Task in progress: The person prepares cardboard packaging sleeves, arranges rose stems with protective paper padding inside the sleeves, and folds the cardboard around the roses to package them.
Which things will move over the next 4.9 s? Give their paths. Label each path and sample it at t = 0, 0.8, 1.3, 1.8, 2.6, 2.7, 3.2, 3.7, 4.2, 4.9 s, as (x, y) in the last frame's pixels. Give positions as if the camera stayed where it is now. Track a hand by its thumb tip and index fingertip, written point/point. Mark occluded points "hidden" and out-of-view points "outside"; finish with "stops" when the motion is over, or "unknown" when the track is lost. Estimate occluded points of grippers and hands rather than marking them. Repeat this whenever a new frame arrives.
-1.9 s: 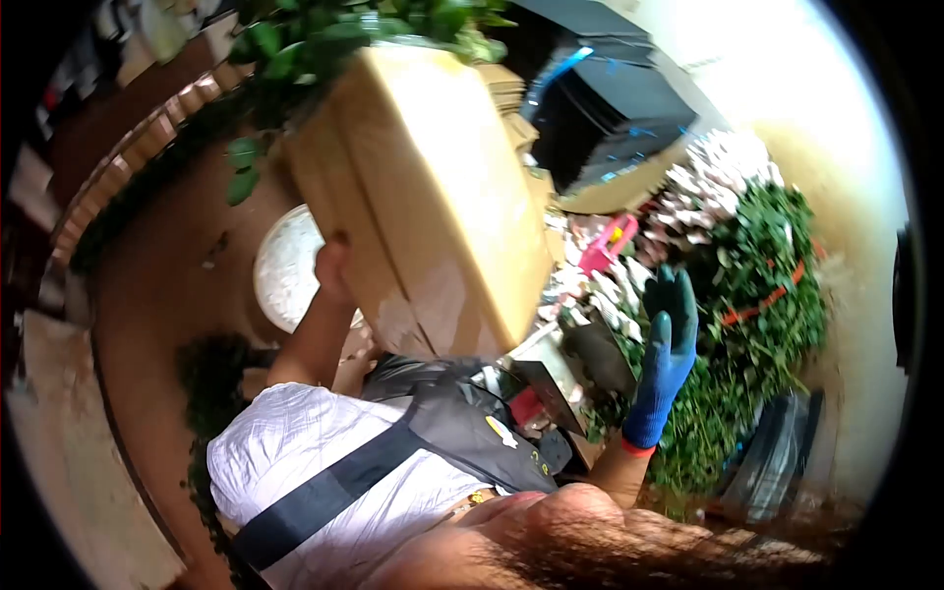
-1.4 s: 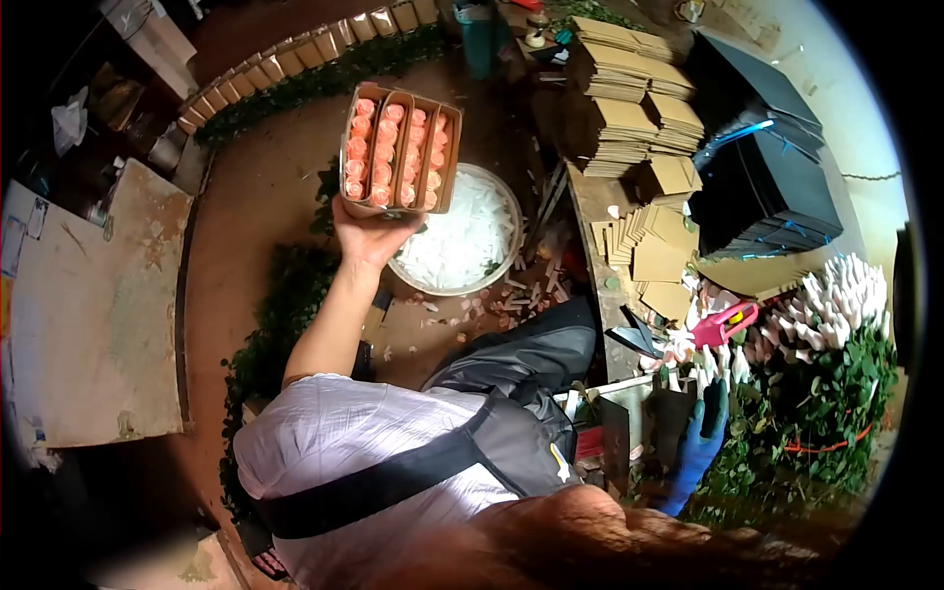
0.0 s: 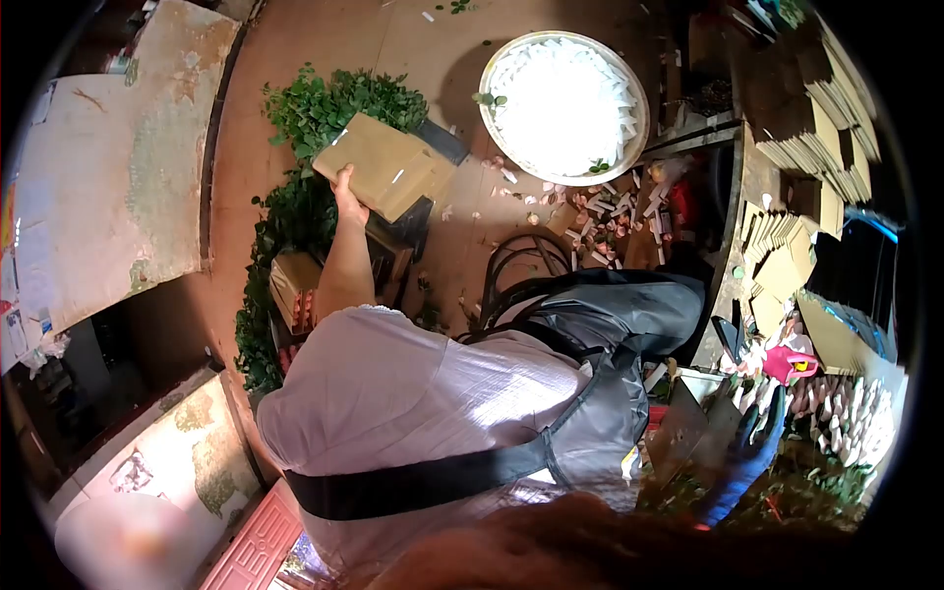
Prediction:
rose bundle wrapped in brown cardboard: (369, 152) (420, 151) hidden hidden hidden hidden hidden hidden hidden hidden
black corrugated wrapping sheet: hidden hidden hidden hidden outside outside (716, 470) (724, 488) (705, 451) (696, 432)
left hand: (346, 166)/(342, 164) (617, 212)/(618, 201) (858, 342)/(862, 340) unknown
right hand: (757, 412)/(781, 390) (715, 477)/(735, 469) (692, 462)/(703, 454) (687, 459)/(701, 450) outside outside (711, 475)/(719, 479) (692, 518)/(691, 522) (719, 469)/(733, 463) (735, 467)/(762, 459)

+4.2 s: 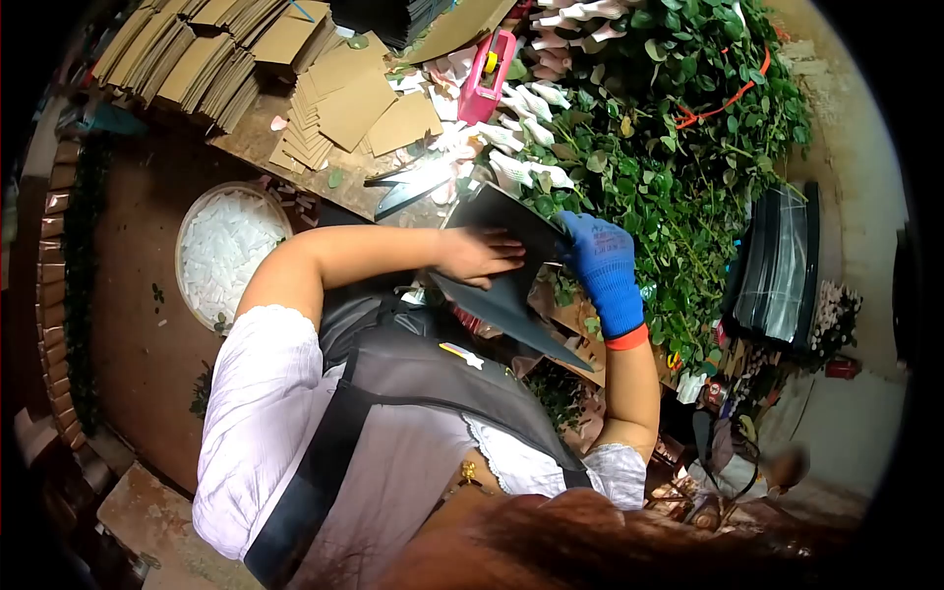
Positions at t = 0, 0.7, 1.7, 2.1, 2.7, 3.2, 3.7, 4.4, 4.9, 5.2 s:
black corrugated wrapping sheet: (509, 273) (499, 264) (490, 293) (509, 285) (514, 273) (518, 268) (526, 268) (514, 268) (528, 259) (528, 259)
small brown cardboard piece: (404, 124) (404, 124) (404, 124) (470, 254) (456, 244) (455, 244) (460, 241) (466, 240) (476, 231) (480, 232)
leafy rose stem: hidden hidden hidden hidden hidden hidden hidden (661, 184) (544, 315) (550, 322)
left hand: (486, 287)/(518, 261) (475, 282)/(506, 240) (482, 282)/(506, 250) (461, 268)/(480, 242) (454, 275)/(469, 252) (453, 276)/(473, 249) (452, 276)/(472, 251) (456, 270)/(472, 251) (457, 276)/(471, 258) (463, 281)/(475, 269)
right hand: (558, 241)/(560, 216) (520, 256)/(529, 203) (454, 209)/(431, 169) (491, 259)/(489, 268) (558, 278)/(556, 281) (578, 211)/(583, 205) (483, 334)/(489, 303) (708, 244)/(721, 230) (593, 338)/(592, 325) (619, 249)/(625, 237)

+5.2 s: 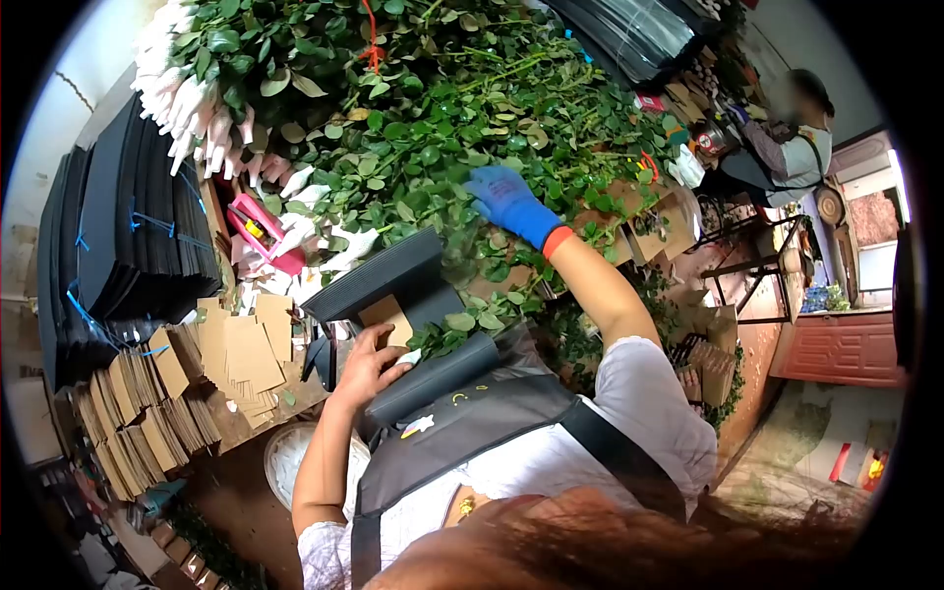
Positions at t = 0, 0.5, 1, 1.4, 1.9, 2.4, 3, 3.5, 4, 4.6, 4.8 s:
leafy rose stem: (457, 209) (490, 286) (487, 297) (487, 297) (487, 297) (487, 297) (487, 297) (487, 297) hidden hidden hidden
leafy rose stem: hidden hidden (460, 188) (442, 177) (607, 37) hidden hidden hidden hidden hidden hidden
leafy rose stem: hidden hidden hidden hidden hidden (457, 171) (432, 161) (424, 190) (483, 287) (475, 285) (475, 285)
left hand: (407, 368)/(404, 351) (406, 368)/(388, 323) (398, 357)/(399, 338) (397, 354)/(399, 342) (397, 351)/(392, 345) (398, 351)/(394, 346) (397, 348)/(393, 343) (397, 350)/(393, 345) (400, 353)/(387, 325) (385, 338)/(385, 326) (384, 338)/(386, 325)
right hand: (472, 195)/(464, 181) (509, 262)/(493, 258) (496, 172)/(489, 161) (514, 150)/(497, 133) (643, 107)/(652, 92) (500, 168)/(489, 157) (518, 135)/(501, 117) (519, 119)/(491, 103) (532, 252)/(527, 248) (476, 168)/(468, 157) (459, 179)/(448, 164)

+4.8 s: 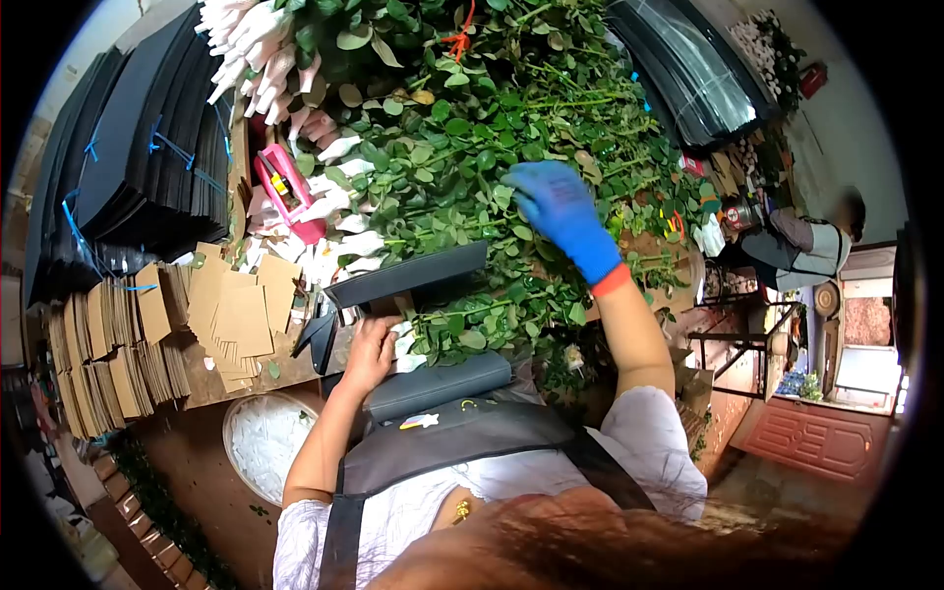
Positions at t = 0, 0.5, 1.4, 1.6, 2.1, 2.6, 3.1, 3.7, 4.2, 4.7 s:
leafy rose stem: (472, 206) (438, 76) (488, 302) (487, 299) (482, 307) (482, 307) hidden hidden hidden hidden
leafy rose stem: hidden hidden hidden hidden (478, 221) (482, 167) (483, 283) hidden hidden hidden
white rosebud sleeves: hidden hidden hidden hidden hidden hidden hidden (387, 334) (335, 321) (360, 324)
left hand: (393, 334)/(397, 321) (401, 333)/(398, 323) (398, 332)/(390, 318) (400, 329)/(375, 301) (401, 331)/(385, 308) (401, 331)/(389, 307) (401, 331)/(386, 315) (378, 310)/(373, 304) (326, 323)/(335, 329) (367, 314)/(369, 321)
right hand: (518, 197)/(511, 179) (525, 98)/(507, 70) (555, 258)/(532, 249) (557, 272)/(542, 268) (511, 236)/(506, 225) (551, 179)/(544, 158) (536, 284)/(521, 263) (427, 311)/(438, 292) (433, 306)/(431, 281) (423, 307)/(424, 285)

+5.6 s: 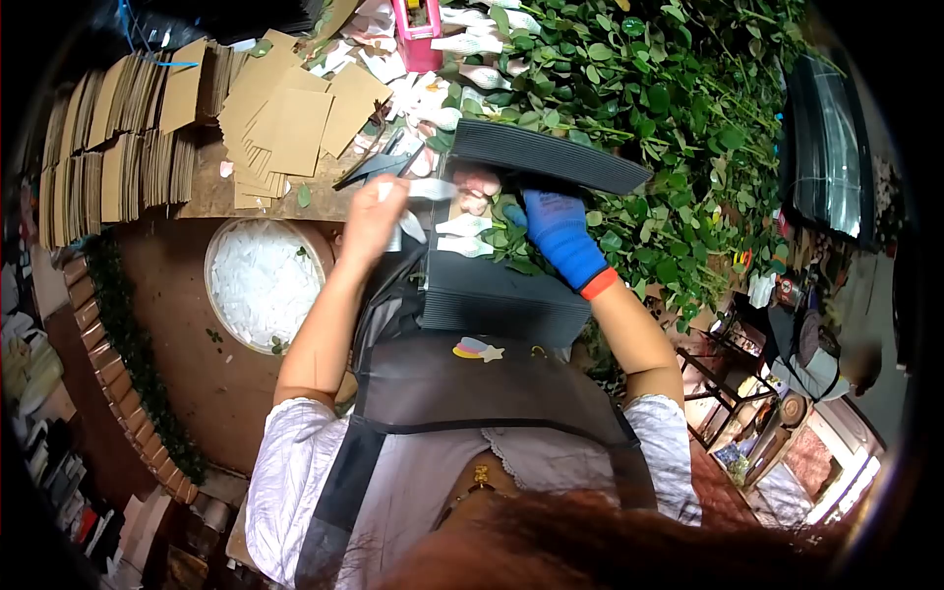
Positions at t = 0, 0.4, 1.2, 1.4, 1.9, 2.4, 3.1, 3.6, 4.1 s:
white rosebud sleeves: (419, 196) (450, 228) (436, 243) (376, 274) hidden hidden hidden hidden hidden
left hand: (409, 185)/(411, 197) (458, 232)/(441, 233) (440, 240)/(428, 255) (359, 254)/(366, 258) (463, 245)/(442, 181) (465, 245)/(461, 196) (476, 235)/(468, 193) (474, 216)/(464, 195) (478, 200)/(459, 178)
right hand: (507, 217)/(522, 182) (504, 229)/(519, 183) (495, 247)/(501, 245) (494, 246)/(498, 243) (484, 249)/(492, 248) (490, 233)/(493, 226) (486, 222)/(498, 217) (496, 209)/(505, 191) (504, 216)/(507, 203)

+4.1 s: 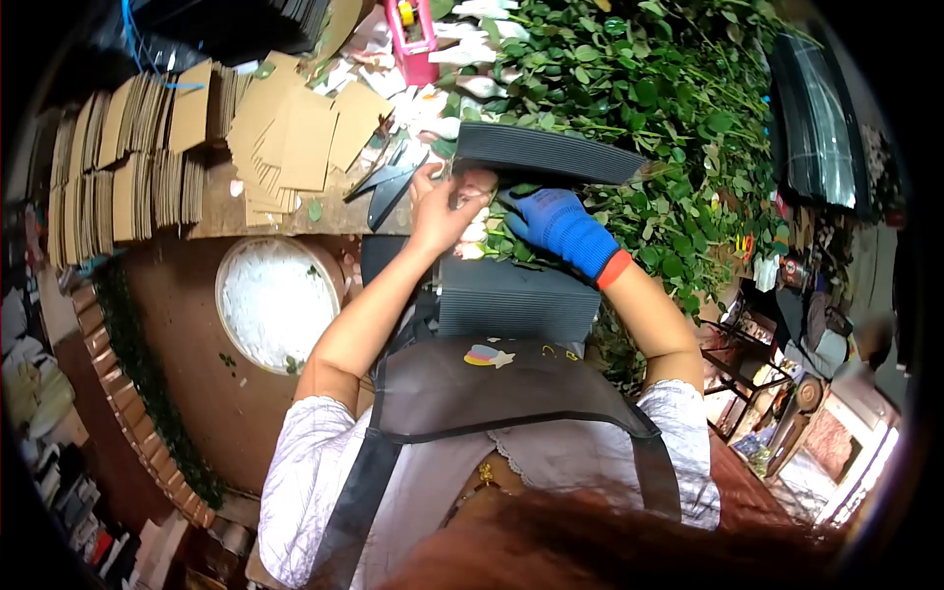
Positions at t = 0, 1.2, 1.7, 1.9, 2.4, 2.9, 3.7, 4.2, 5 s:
black corrugated divider sheet: hidden outside outside (139, 49) (552, 106) (536, 139) (524, 119) (518, 128) (523, 138)
small brown cardboard piece: (305, 142) (305, 142) (305, 142) (305, 142) (305, 142) (305, 142) (305, 142) (275, 134) (490, 218)
left hand: (483, 205)/(464, 185) (392, 104)/(371, 93) outside (130, 46)/(124, 47) (446, 210)/(445, 218) (468, 226)/(460, 217) (499, 254)/(512, 202) (498, 249)/(518, 201) (441, 220)/(451, 189)
right hand: (509, 218)/(511, 206) (520, 277)/(508, 237) (513, 271)/(500, 242) (572, 216)/(532, 168) (579, 231)/(581, 237) (524, 256)/(518, 236) (423, 189)/(400, 137) (318, 192)/(292, 185) (501, 219)/(524, 236)

